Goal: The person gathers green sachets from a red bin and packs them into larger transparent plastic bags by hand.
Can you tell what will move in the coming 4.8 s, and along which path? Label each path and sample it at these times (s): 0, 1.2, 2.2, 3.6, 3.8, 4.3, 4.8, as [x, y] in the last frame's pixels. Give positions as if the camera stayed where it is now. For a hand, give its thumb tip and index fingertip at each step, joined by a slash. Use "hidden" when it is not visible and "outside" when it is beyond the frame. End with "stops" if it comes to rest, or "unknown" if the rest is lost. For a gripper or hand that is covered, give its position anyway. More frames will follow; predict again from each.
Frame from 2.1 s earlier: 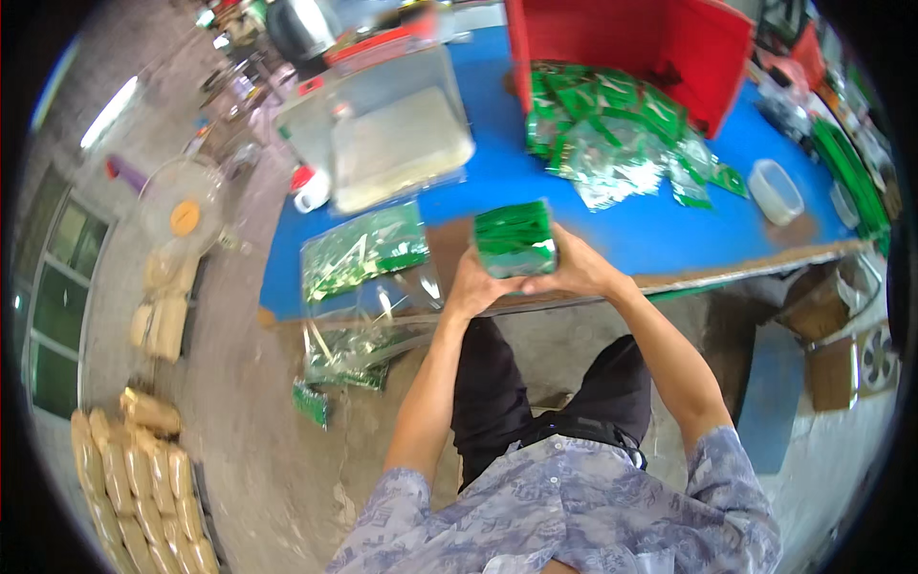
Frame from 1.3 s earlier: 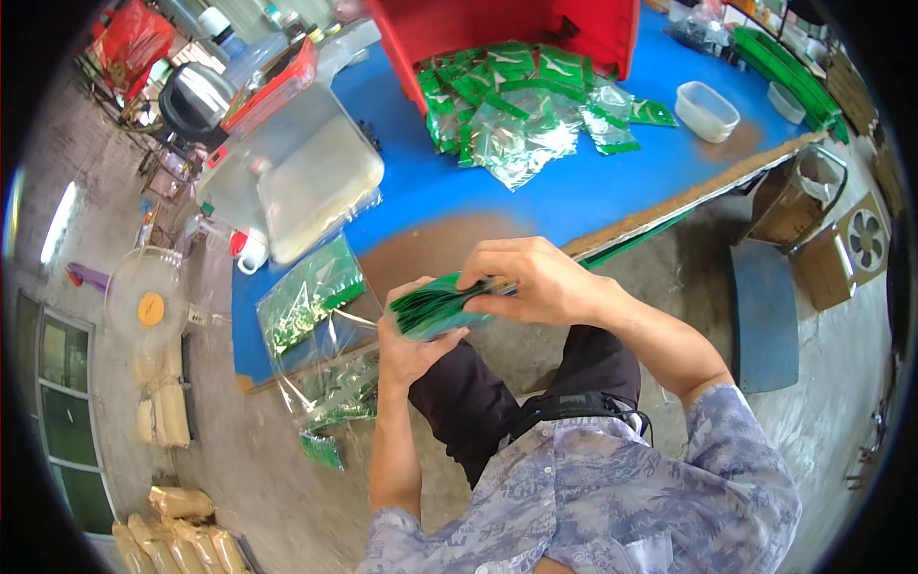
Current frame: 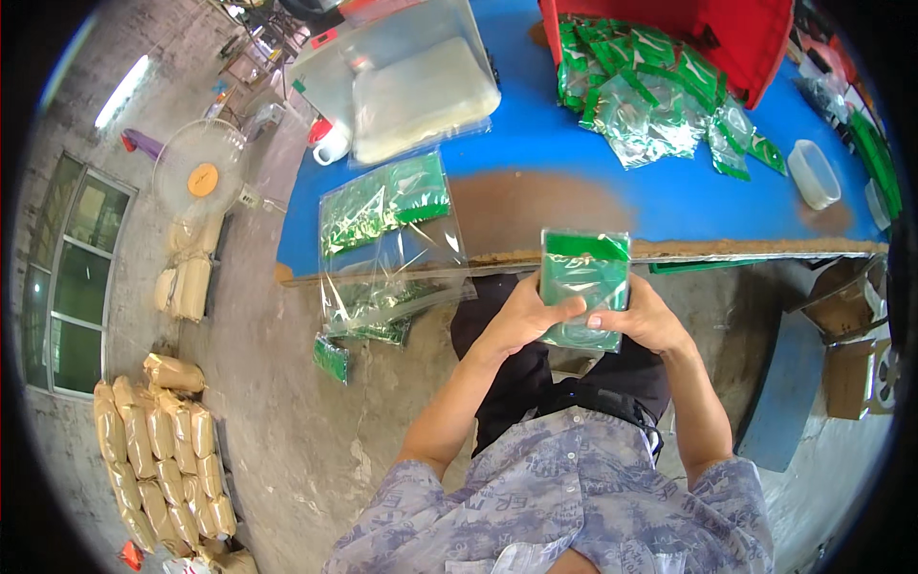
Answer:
stack of green sachets: [584, 287] [578, 296] [656, 230] [580, 260] [575, 249] [563, 207] [563, 197]
large transparent bag of sachets: [390, 230] [390, 230] [503, 207] [561, 208] [565, 204] [552, 195] [553, 205]
left hand: [583, 305]/[580, 271] [536, 289]/[525, 244] [548, 210]/[520, 169] [560, 202]/[558, 194] [569, 202]/[568, 193] [569, 173]/[568, 172] [483, 177]/[495, 167]
right hand: [585, 322]/[586, 272] [576, 307]/[584, 254] [658, 209]/[666, 187] [580, 203]/[567, 213] [567, 190]/[554, 197] [597, 180]/[542, 185] [607, 181]/[560, 174]

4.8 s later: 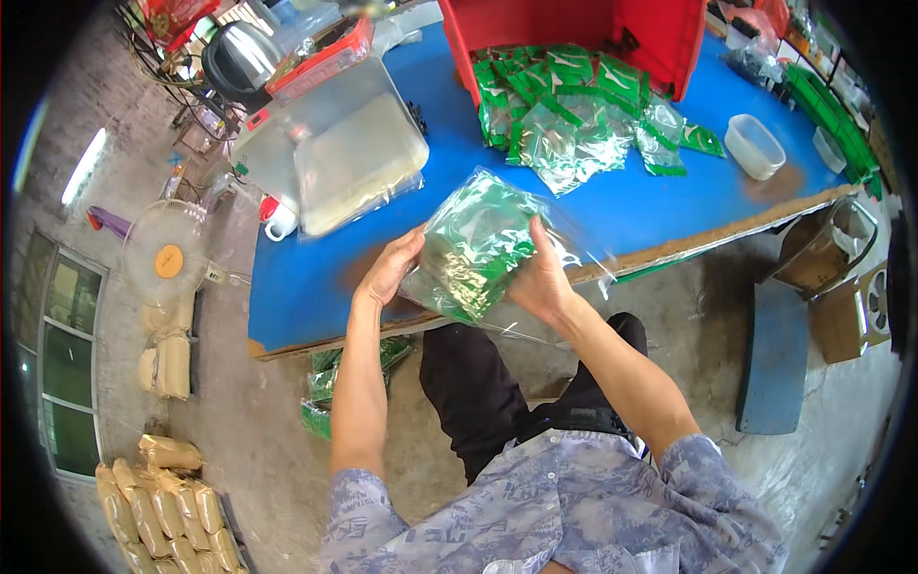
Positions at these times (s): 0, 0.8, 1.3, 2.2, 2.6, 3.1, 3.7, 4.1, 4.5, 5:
large transparent bag of sachets: [483, 251] [482, 257] [498, 266] [490, 245] [486, 259] [475, 267] [440, 277] [405, 285] [369, 295] [357, 291]
pile of loose green sachets: [562, 112] [562, 112] [562, 112] [562, 112] [562, 112] [562, 112] [555, 112] [556, 122] [561, 137] [556, 125]
left hand: [418, 234]/[430, 220] [449, 242]/[432, 208] [457, 236]/[435, 207] [466, 209]/[440, 189] [458, 238]/[441, 200] [488, 262]/[484, 219] [452, 280]/[450, 238] [416, 280]/[406, 245] [375, 288]/[382, 259] [484, 318]/[498, 313]
right hand: [532, 215]/[490, 216] [511, 212]/[523, 227] [528, 204]/[540, 235] [519, 260]/[514, 242] [516, 221]/[530, 238] [604, 305]/[595, 312] [544, 113]/[560, 67] [540, 149]/[562, 104] [533, 167]/[557, 130] [511, 318]/[503, 291]

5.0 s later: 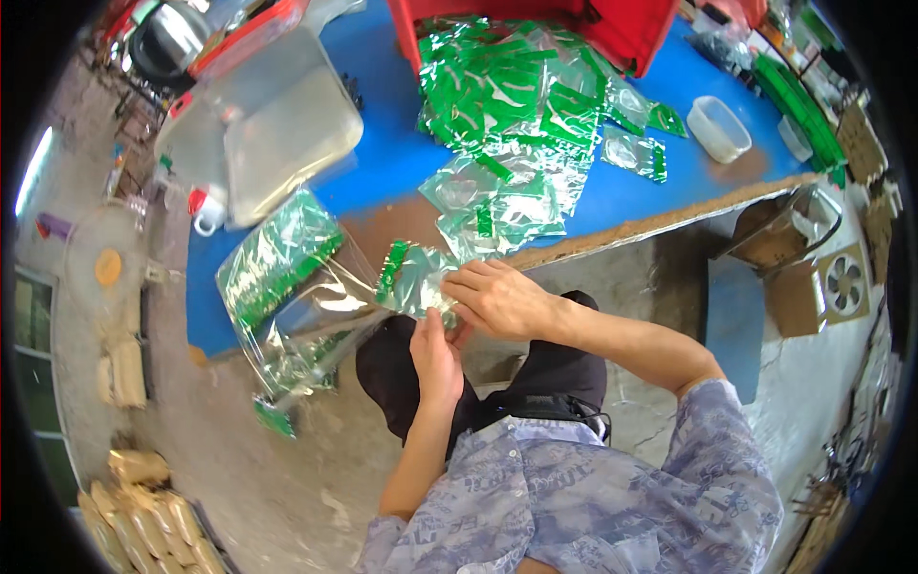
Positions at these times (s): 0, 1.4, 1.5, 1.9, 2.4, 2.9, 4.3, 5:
stack of green sachets: [419, 281] [430, 280] [428, 275] [445, 294] [437, 291] [476, 294] [458, 283] [460, 287]
left hand: [431, 309]/[446, 302] [439, 310]/[439, 299] [438, 310]/[437, 297] [455, 326]/[451, 310] [460, 321]/[456, 308] [486, 330]/[484, 302] [469, 313]/[466, 291] [469, 316]/[460, 293]
right hand: [461, 309]/[451, 279] [497, 298]/[485, 257] [507, 276]/[501, 226] [485, 273]/[484, 230] [459, 243]/[469, 202] [517, 206]/[507, 196] [541, 138]/[555, 116] [492, 171]/[493, 129]

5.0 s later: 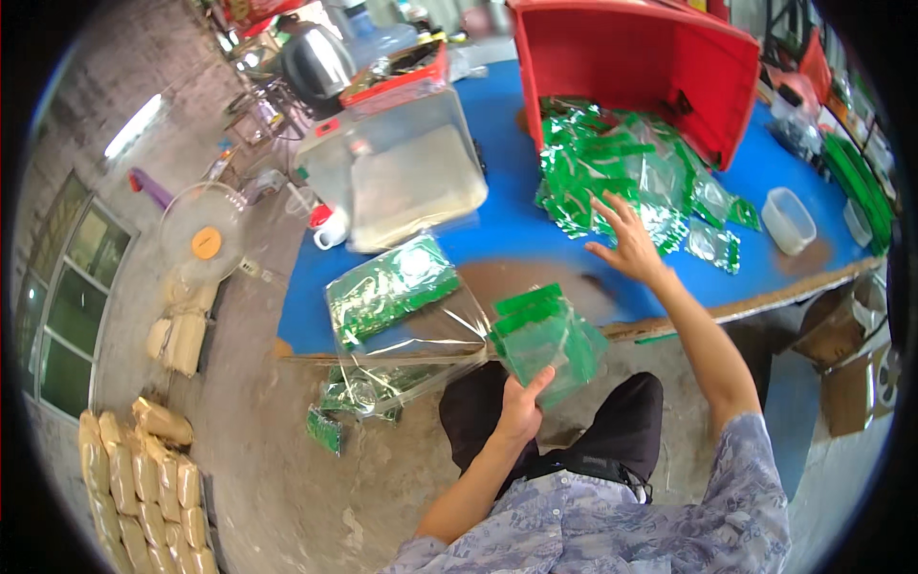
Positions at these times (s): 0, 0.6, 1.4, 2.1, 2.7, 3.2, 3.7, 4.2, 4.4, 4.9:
stack of green sachets: [545, 344] [505, 386] [509, 340] [515, 353] [515, 353] [521, 365] [531, 343] [535, 353] [531, 355] [530, 372]
clear sachet with green top: [713, 245] [713, 245] [713, 245] [713, 245] [713, 245] [713, 245] [713, 245] [714, 244] [602, 288] hidden
clear sachet with green top: hidden [602, 288] [625, 269] hidden hidden hidden hidden hidden hidden hidden
clear sachet with green top: hidden hidden hidden hidden hidden [605, 267] [557, 314] hidden hidden hidden
left hand: [549, 370]/[544, 350] [510, 417]/[512, 388] [509, 379]/[521, 349] [517, 384]/[517, 360] [510, 386]/[513, 364] [511, 394]/[516, 371] [526, 382]/[521, 356] [531, 385]/[531, 360] [527, 385]/[529, 360] [525, 409]/[526, 380]
right hand: [588, 248]/[593, 210] [562, 352]/[550, 307] [628, 272]/[637, 265] [569, 321]/[573, 304] [582, 323]/[593, 302] [595, 291]/[605, 278] [585, 294]/[589, 281] [662, 249]/[686, 242] [607, 314]/[619, 301] [536, 236]/[548, 197]

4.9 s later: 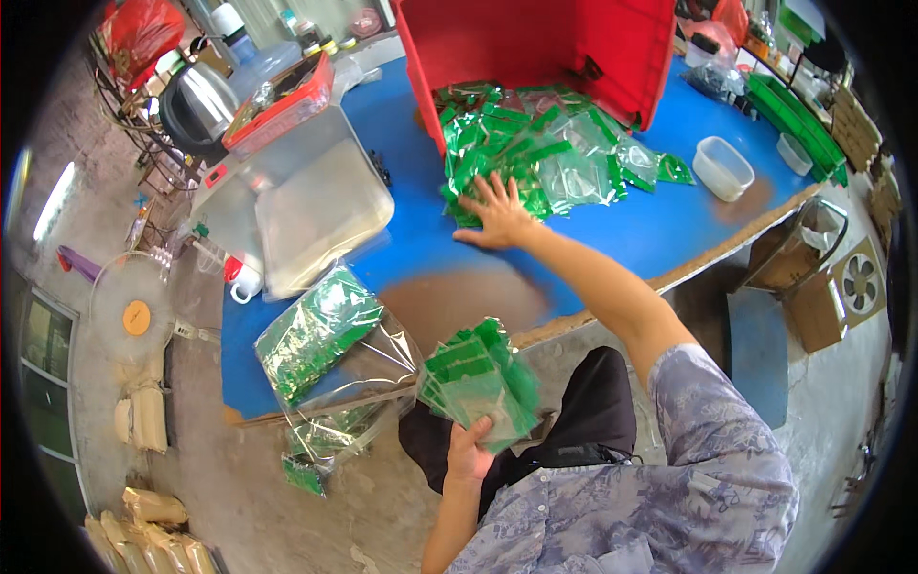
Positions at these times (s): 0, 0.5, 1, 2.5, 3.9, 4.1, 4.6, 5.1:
stack of green sachets: [479, 383] [461, 399] [454, 376] [443, 373] [448, 367] [445, 373] [458, 365] [469, 365]
clear sachet with green top: hidden hidden hidden hidden [495, 264] [497, 278] [484, 324] hidden
clear sachet with green top: hidden hidden hidden hidden [470, 205] [470, 205] [485, 237] [555, 292]
left hand: [484, 422]/[477, 391] [465, 438]/[469, 401] [460, 419]/[452, 387] [443, 412]/[449, 375] [457, 409]/[449, 378] [453, 419]/[445, 385] [470, 408]/[457, 376] [464, 413]/[465, 382]
right hand: [454, 238]/[459, 193] [509, 350]/[492, 306] [473, 313]/[468, 267] [544, 268]/[564, 235] [489, 303]/[483, 297] [491, 305]/[486, 290] [492, 282]/[498, 247] [576, 315]/[577, 300]

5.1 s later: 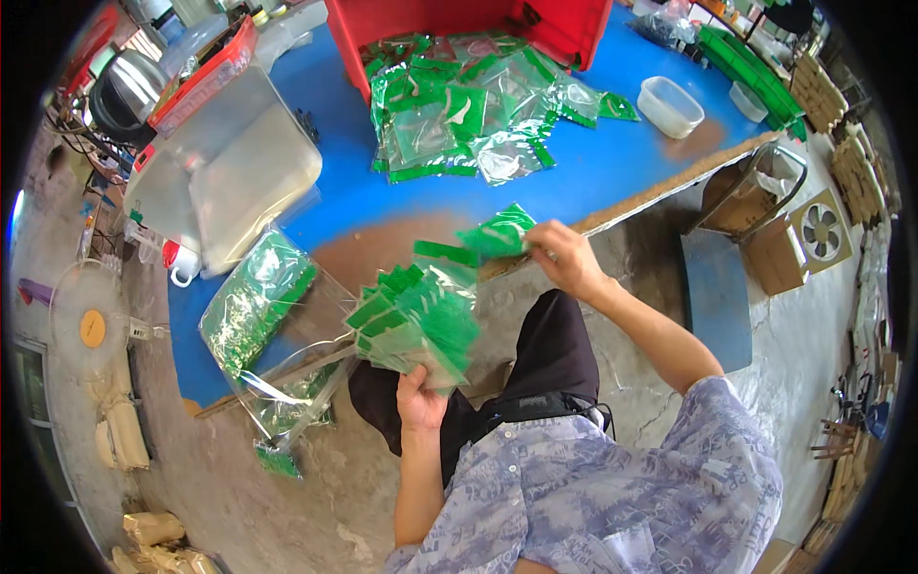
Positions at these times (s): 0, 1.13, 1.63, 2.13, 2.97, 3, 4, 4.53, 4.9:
stack of green sachets: [419, 319] [412, 330] [426, 330] [430, 331] [405, 263] [393, 257] [402, 237] [405, 229] [419, 281]
clear sachet with green top: [512, 156] [478, 207] hidden hidden hidden hidden hidden hidden hidden
left hand: [419, 369]/[417, 337] [415, 379]/[413, 343] [435, 372]/[428, 339] [426, 387]/[433, 363] [416, 315]/[413, 278] [412, 300]/[403, 264] [415, 250]/[354, 201] [425, 264]/[373, 213] [444, 325]/[418, 273]
right hand: [525, 257]/[525, 241] [466, 252]/[477, 227] [466, 279]/[455, 229] [700, 295]/[692, 236] [476, 181]/[488, 128] [459, 206]/[464, 152] [416, 268]/[410, 196] [430, 271]/[425, 208] [461, 303]/[452, 260]

